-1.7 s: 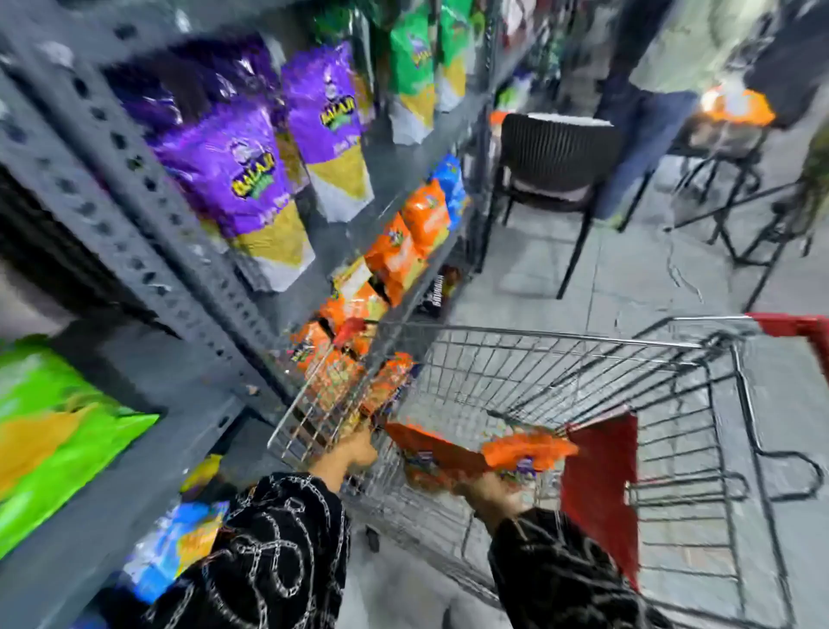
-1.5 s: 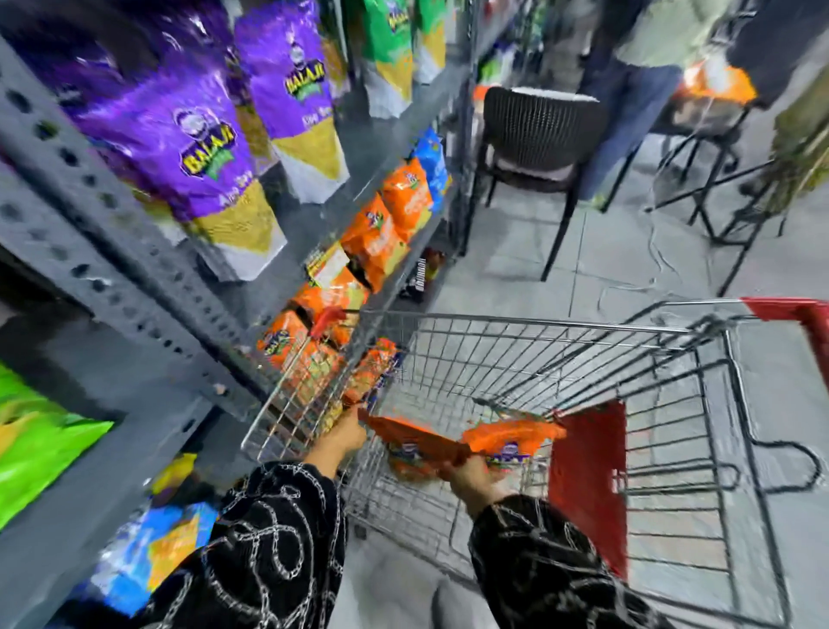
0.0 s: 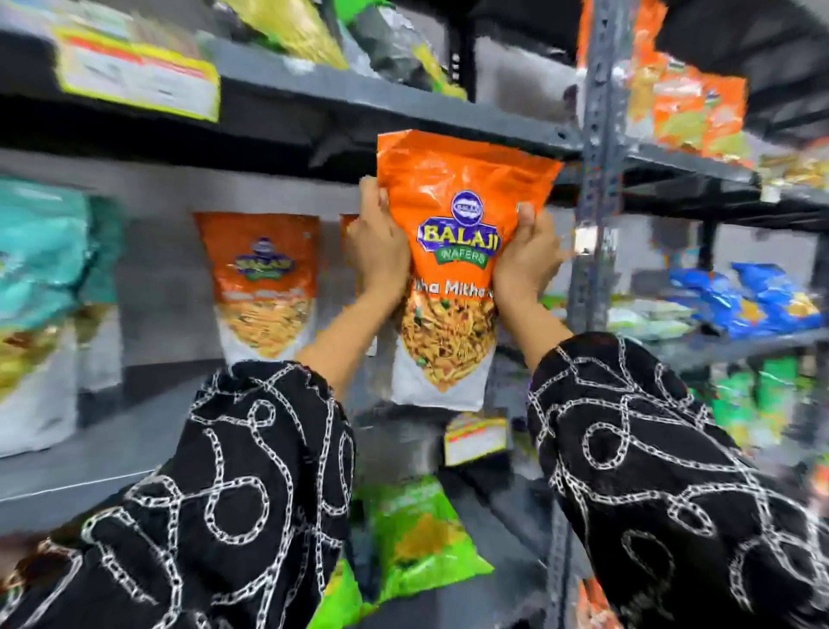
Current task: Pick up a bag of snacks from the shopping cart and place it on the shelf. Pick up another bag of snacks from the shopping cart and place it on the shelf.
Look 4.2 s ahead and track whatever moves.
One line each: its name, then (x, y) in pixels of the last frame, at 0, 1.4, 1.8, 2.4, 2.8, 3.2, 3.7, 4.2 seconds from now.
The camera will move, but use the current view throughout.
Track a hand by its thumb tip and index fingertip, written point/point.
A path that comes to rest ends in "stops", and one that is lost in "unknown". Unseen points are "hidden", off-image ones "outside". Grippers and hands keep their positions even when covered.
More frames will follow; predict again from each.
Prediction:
orange Balaji snack bag: (453, 270) (226, 301) stops
orange Balaji snack bag: outside outside outside outside outside outside outside (718, 453)
left hand: (373, 192)/(374, 196) (507, 307)/(491, 267) (741, 460)/(729, 416) outside outside outside outside (662, 391)/(661, 409)
right hand: (533, 209)/(521, 218) (570, 280)/(562, 283) outside/(807, 434) outside outside outside outside (783, 386)/(805, 410)

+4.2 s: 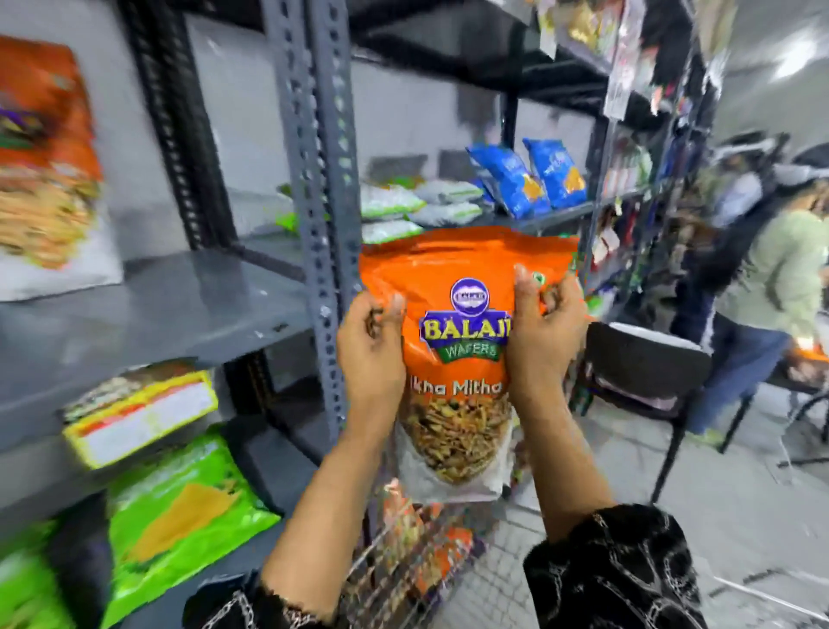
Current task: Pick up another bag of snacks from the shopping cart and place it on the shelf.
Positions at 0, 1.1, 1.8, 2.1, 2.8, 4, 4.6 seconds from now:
orange Balaji snack bag: (460, 361) (56, 177) (71, 175) (71, 175) (71, 175) (71, 175) (45, 181)
left hand: (399, 296)/(397, 321) outside outside outside outside outside (69, 321)/(2, 304)
right hand: (521, 269)/(536, 297) (113, 55)/(127, 81) outside outside outside outside/(45, 182) (57, 300)/(124, 235)

